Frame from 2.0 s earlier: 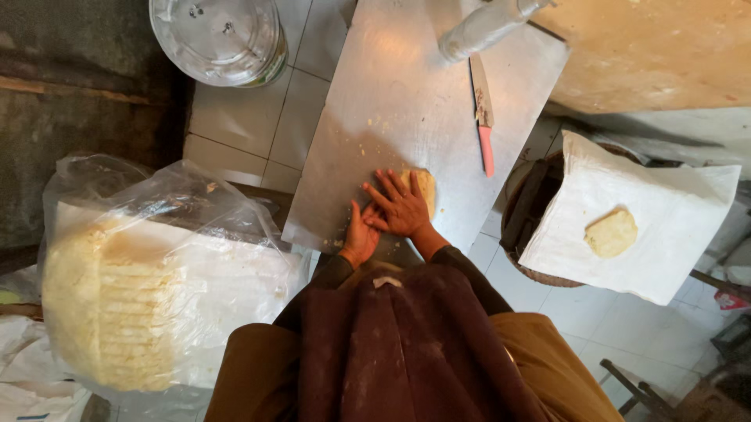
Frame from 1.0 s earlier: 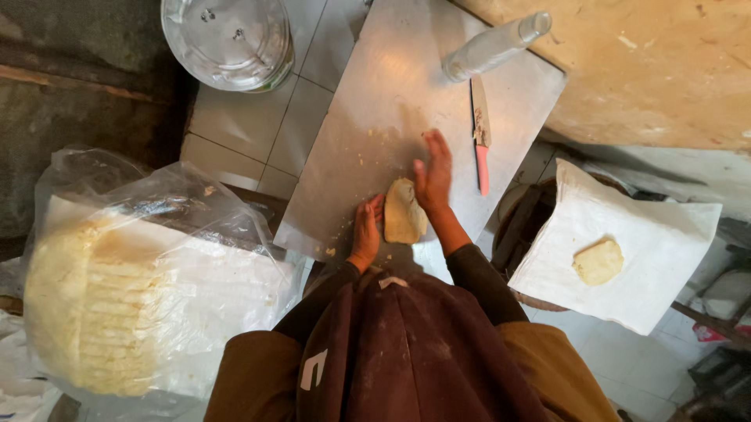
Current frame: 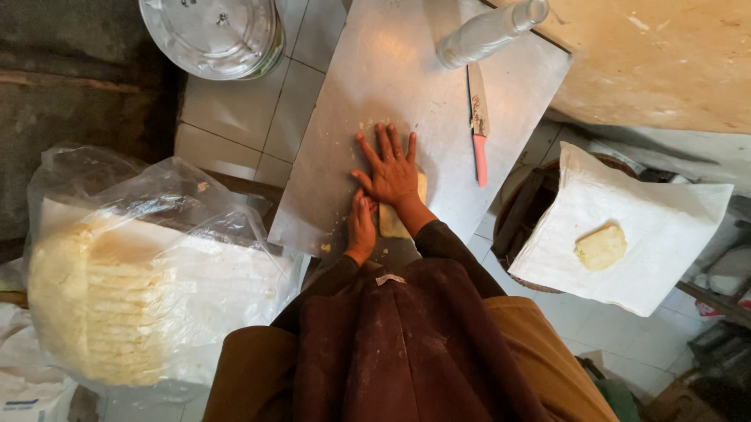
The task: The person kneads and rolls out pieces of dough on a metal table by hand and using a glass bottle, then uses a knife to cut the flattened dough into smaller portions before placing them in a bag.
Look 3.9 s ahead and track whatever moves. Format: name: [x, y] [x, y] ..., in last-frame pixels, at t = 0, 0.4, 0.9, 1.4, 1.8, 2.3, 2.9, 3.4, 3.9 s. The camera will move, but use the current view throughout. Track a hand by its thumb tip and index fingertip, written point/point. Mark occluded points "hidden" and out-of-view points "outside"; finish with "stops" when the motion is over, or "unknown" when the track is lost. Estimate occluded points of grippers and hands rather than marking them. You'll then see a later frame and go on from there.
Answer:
piece of pale yellow dough: [401, 206] [399, 213] [396, 208] [404, 198] [402, 200] [404, 218] [414, 191] stops
left hand: [361, 202]/[366, 188] [384, 209]/[379, 193] [386, 205]/[380, 193] [381, 188]/[382, 179] [386, 179]/[386, 181] [398, 213]/[387, 195] [384, 203]/[386, 188] [411, 212]/[409, 181] [410, 216]/[407, 180]
right hand: [353, 174]/[362, 137] [377, 180]/[384, 150] [382, 185]/[390, 156] [425, 201]/[430, 188] [419, 183]/[425, 182] [408, 220]/[428, 205] [448, 195]/[454, 191] [441, 172]/[443, 169] [485, 143]/[496, 131]

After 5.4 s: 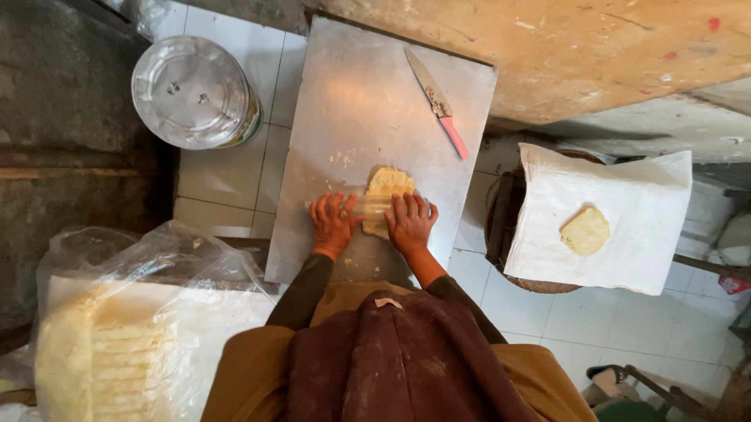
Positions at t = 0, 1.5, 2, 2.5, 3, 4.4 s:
piece of pale yellow dough: [388, 200] [394, 195] [388, 188] [382, 189] [395, 196] [392, 184]
clear glass bottle: [368, 207] [379, 231] [369, 213] [372, 176] [378, 218] [369, 199]
left hand: [362, 215]/[353, 196] [362, 246]/[353, 220] [356, 212]/[350, 200] [357, 145]/[344, 160] [367, 229]/[364, 200] [366, 215]/[348, 197]
right hand: [388, 213]/[396, 197] [396, 246]/[408, 225] [389, 215]/[399, 206] [401, 149]/[408, 159] [407, 200]/[415, 199] [400, 192]/[406, 198]

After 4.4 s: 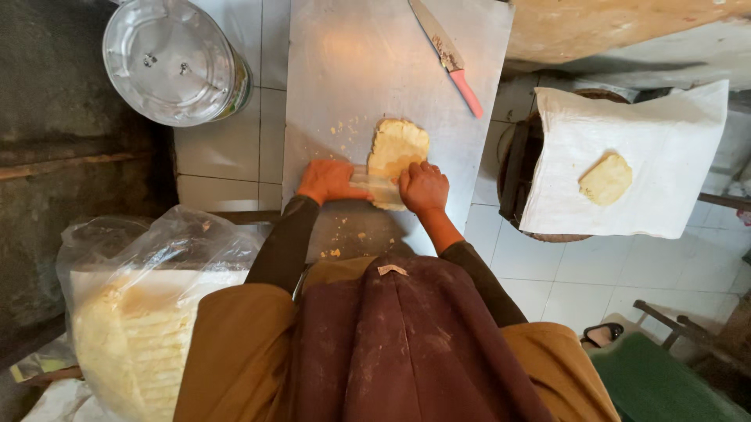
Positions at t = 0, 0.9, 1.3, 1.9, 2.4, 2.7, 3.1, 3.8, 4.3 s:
clear glass bottle: [372, 182] [380, 167] [382, 185] [382, 222] [382, 152] [380, 111] [382, 155] [377, 218] [379, 259]
left hand: [370, 198]/[350, 177] [369, 144]/[362, 148] [377, 180]/[367, 166] [370, 210]/[372, 183] [371, 147]/[364, 139] [369, 88]/[361, 97] [373, 148]/[365, 133] [388, 216]/[372, 187] [370, 239]/[375, 213]
right hand: [406, 169]/[413, 174] [414, 151]/[420, 155] [399, 182]/[416, 159] [405, 215]/[413, 191] [406, 138]/[413, 141] [414, 88]/[420, 92] [406, 147]/[421, 125] [394, 187]/[401, 160] [397, 236]/[412, 209]

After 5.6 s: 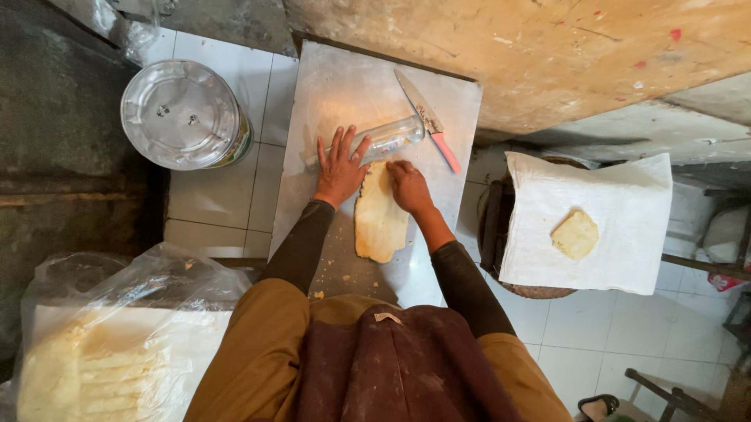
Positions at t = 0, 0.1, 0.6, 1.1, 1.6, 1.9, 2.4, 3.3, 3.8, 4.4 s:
piece of pale yellow dough: [381, 212] [381, 213] [386, 212] [396, 224] [398, 240] [399, 240] [398, 229] [394, 227] stops
clear glass bottle: [371, 142] [371, 143] [373, 157] [373, 157] [384, 192] [382, 177] [378, 155] [395, 239] [372, 289] [374, 274]
left hand: [366, 167]/[365, 138] [365, 169]/[367, 146] [385, 183]/[380, 159] [391, 208]/[394, 189] [353, 214]/[374, 188] [349, 182]/[354, 168] [381, 191]/[373, 184] [362, 245]/[368, 220] [348, 295]/[357, 273] [359, 285]/[353, 262]
right hand: [394, 178]/[391, 161] [395, 175]/[395, 158] [394, 187]/[404, 166] [412, 215]/[412, 199] [397, 281]/[392, 264] [414, 245]/[425, 229] [408, 202]/[423, 199] [421, 237]/[442, 217] [395, 297]/[396, 279] [390, 277]/[400, 262]

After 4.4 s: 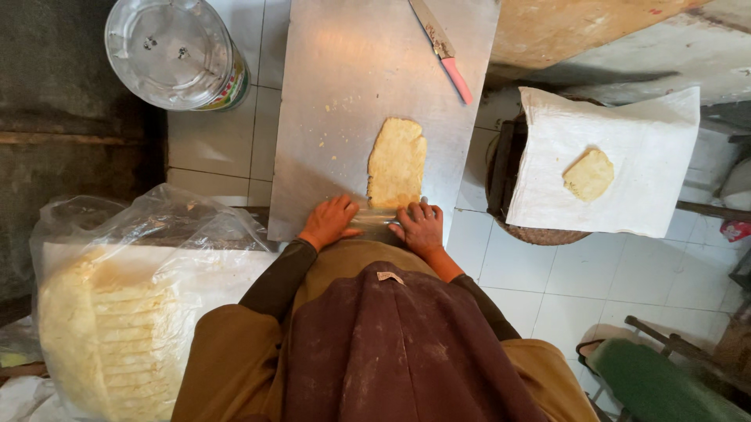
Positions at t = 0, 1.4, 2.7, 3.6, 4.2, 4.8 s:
piece of pale yellow dough: [397, 165] [387, 152] [383, 151] [384, 158] stops
clear glass bottle: [374, 218] [378, 153] [371, 147] [371, 161] [377, 106] [378, 119]
left hand: [359, 233]/[353, 210] [363, 133]/[355, 137] [356, 157]/[353, 142] [365, 178]/[358, 153] [392, 124]/[377, 103] [394, 144]/[377, 113]
right hand: [391, 224]/[401, 208] [411, 124]/[418, 130] [399, 154]/[407, 146] [390, 178]/[405, 155] [396, 105]/[405, 111] [408, 108]/[415, 114]

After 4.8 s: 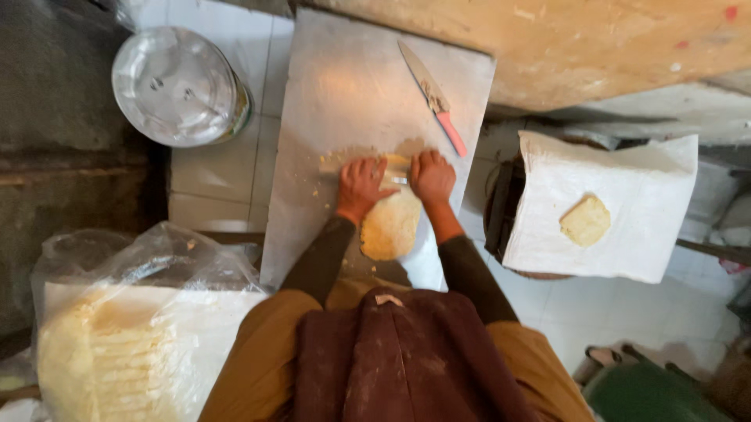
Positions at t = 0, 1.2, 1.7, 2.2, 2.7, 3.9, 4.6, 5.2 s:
clear glass bottle: [386, 173] [386, 217] [389, 236] [383, 248] [393, 232] [384, 176] [399, 101] [405, 95]
left hand: [400, 193]/[384, 162] [384, 228]/[374, 198] [381, 249]/[372, 218] [371, 262]/[372, 235] [391, 237]/[377, 214] [371, 145]/[364, 146] [382, 236]/[376, 204] [385, 241]/[369, 201]
right hand: [415, 156]/[421, 162] [411, 208]/[424, 186] [418, 238]/[427, 220] [398, 252]/[413, 230] [412, 213]/[426, 201] [397, 154]/[408, 142] [382, 130]/[413, 89] [397, 131]/[427, 86]

